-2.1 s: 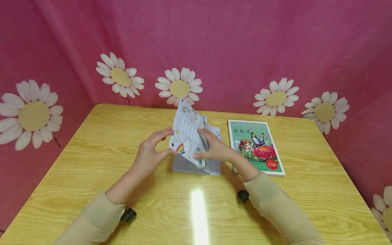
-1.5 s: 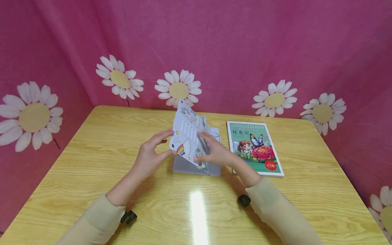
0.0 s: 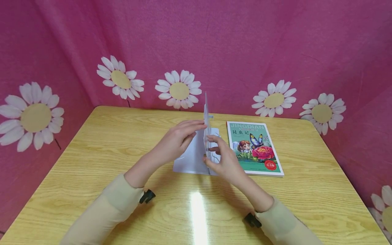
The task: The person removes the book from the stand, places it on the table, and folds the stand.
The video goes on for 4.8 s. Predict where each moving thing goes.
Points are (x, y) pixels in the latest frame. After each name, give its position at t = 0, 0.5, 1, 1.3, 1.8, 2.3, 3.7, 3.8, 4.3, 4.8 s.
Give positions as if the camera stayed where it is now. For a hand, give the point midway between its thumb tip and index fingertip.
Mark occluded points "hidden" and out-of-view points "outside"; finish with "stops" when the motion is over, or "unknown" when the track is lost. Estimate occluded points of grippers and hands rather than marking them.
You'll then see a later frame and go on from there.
white unicorn-print book stand: (203, 140) (207, 142) (209, 141) stops
left hand: (203, 130) (209, 130) (197, 124) (188, 124) (186, 133) (187, 140) (189, 142) stops
right hand: (207, 146) (212, 144) (215, 144) (218, 144) stops

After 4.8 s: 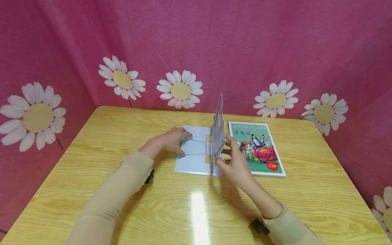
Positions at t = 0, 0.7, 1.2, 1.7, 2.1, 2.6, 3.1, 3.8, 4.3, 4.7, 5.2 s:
white unicorn-print book stand: (212, 142) (212, 142) (212, 142) (212, 142) (211, 141) (207, 142) (203, 140) (199, 138) (197, 139) (194, 141) (193, 142)
left hand: (192, 145) (192, 146) (192, 144) (187, 139) (186, 132) (194, 124) (204, 119) (197, 121) (189, 122) (181, 126) (175, 129)
right hand: (220, 145) (220, 145) (220, 145) (219, 145) (216, 145) (211, 145) (207, 147) (201, 149) (207, 145) (213, 142) (216, 142)

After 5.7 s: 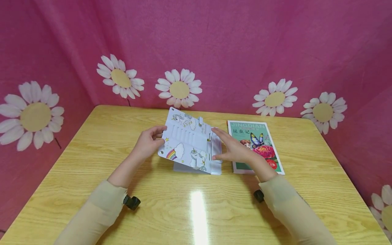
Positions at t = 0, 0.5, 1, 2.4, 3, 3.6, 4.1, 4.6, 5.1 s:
left hand: (169, 133) (166, 138) (166, 143) (165, 144) (186, 150) (197, 159) (199, 164) (199, 165) (202, 156)

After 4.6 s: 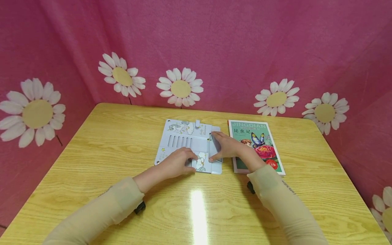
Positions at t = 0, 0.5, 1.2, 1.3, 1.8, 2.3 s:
left hand: (200, 164) (203, 155) (204, 126) (204, 124) stops

